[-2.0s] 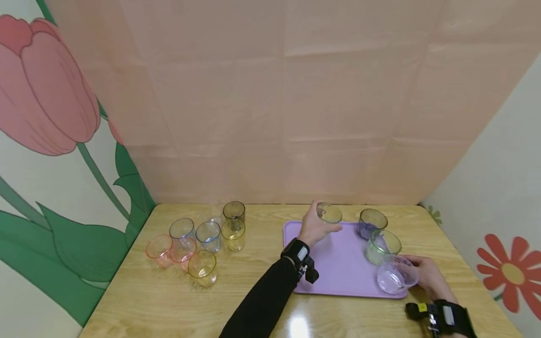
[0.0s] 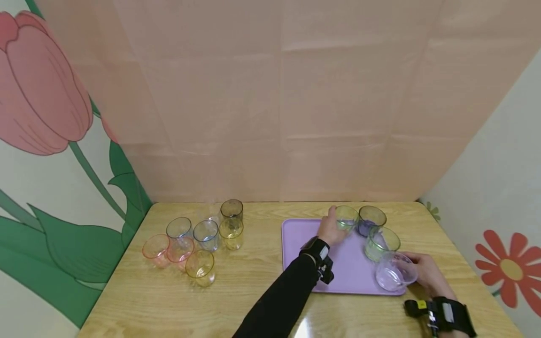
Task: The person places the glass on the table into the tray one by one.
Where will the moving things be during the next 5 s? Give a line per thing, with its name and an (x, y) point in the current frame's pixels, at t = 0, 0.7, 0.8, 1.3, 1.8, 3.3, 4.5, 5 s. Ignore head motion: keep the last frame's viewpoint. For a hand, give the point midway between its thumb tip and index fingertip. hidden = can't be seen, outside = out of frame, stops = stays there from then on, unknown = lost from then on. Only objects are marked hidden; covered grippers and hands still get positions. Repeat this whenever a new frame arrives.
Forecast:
left hand: (356, 219) (348, 221) (346, 221) (330, 219) (309, 219) (264, 232) (226, 256) (232, 257)

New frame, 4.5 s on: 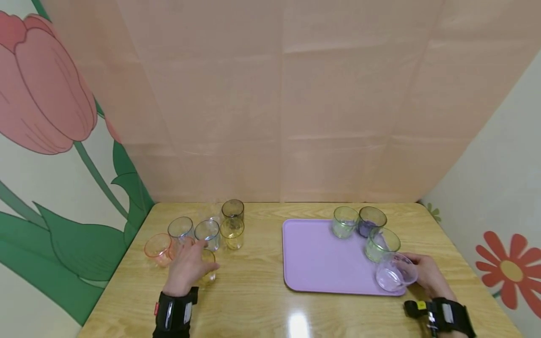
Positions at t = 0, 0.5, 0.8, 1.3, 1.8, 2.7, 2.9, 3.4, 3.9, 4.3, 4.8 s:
large yellow glass: (204, 266) (211, 266) (214, 265) (223, 261) (240, 252) (258, 240) (266, 239) (288, 239) (314, 238) (329, 238) (341, 240)
left hand: (227, 255) (233, 256) (237, 260) (240, 258) (255, 246) (275, 236) (284, 234) (308, 236) (335, 238) (351, 238) (364, 240)

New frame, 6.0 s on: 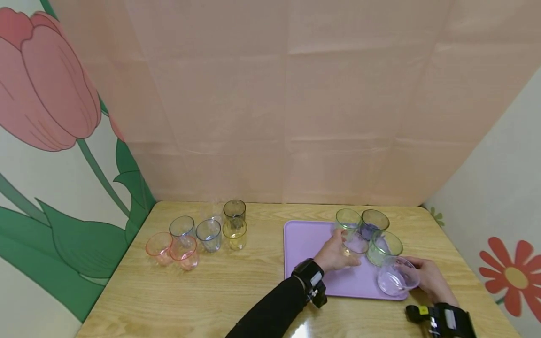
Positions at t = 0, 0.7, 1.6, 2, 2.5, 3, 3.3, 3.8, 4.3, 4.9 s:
left hand: (367, 247) (369, 248) (358, 246) (345, 241) (323, 224) (293, 224) (275, 226) (240, 231) (211, 236) (202, 252)

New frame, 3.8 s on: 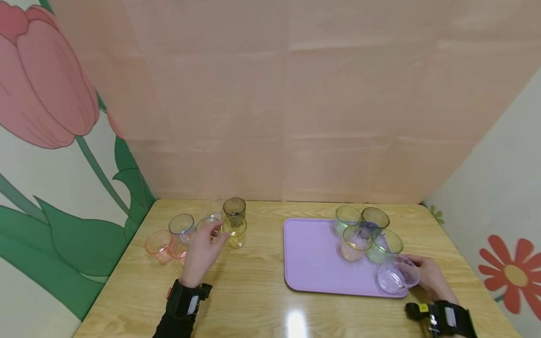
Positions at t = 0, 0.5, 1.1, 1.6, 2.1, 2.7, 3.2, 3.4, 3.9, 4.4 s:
pink glass: (180, 250) (180, 250) (186, 251) (187, 251) (188, 240) (206, 228) (237, 228) (251, 227) (285, 235) (322, 249)
left hand: (240, 229) (210, 234) (202, 250) (202, 249) (204, 231) (225, 222) (257, 222) (273, 223) (307, 231) (344, 248)

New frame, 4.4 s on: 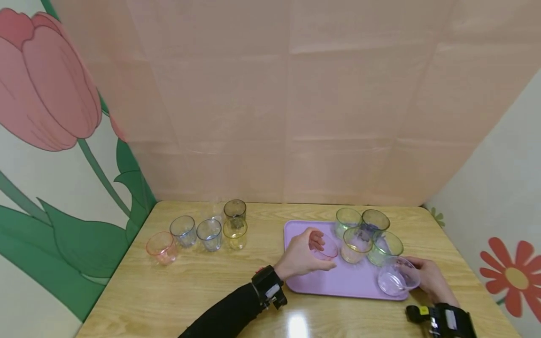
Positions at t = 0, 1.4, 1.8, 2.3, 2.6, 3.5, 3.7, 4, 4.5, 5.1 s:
pink glass: (322, 251) (350, 269) (357, 271) (363, 271) stops
left hand: (344, 250) (368, 273) (372, 276) (379, 274) (377, 275) (361, 268) (354, 261) (341, 251) (313, 237) (284, 229)

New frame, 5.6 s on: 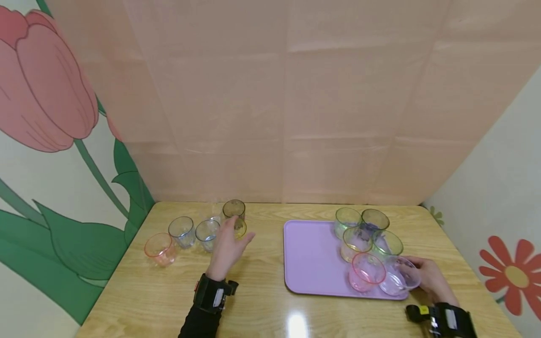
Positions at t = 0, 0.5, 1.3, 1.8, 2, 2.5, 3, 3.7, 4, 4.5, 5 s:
small yellow glass: (238, 232) (238, 232) (246, 236) (251, 233) (255, 229) (265, 225) (285, 220) (312, 216) (319, 218) (322, 222) (323, 223)
left hand: (260, 224) (257, 226) (261, 231) (266, 228) (271, 223) (282, 218) (303, 214) (332, 211) (339, 212) (340, 218) (340, 220)

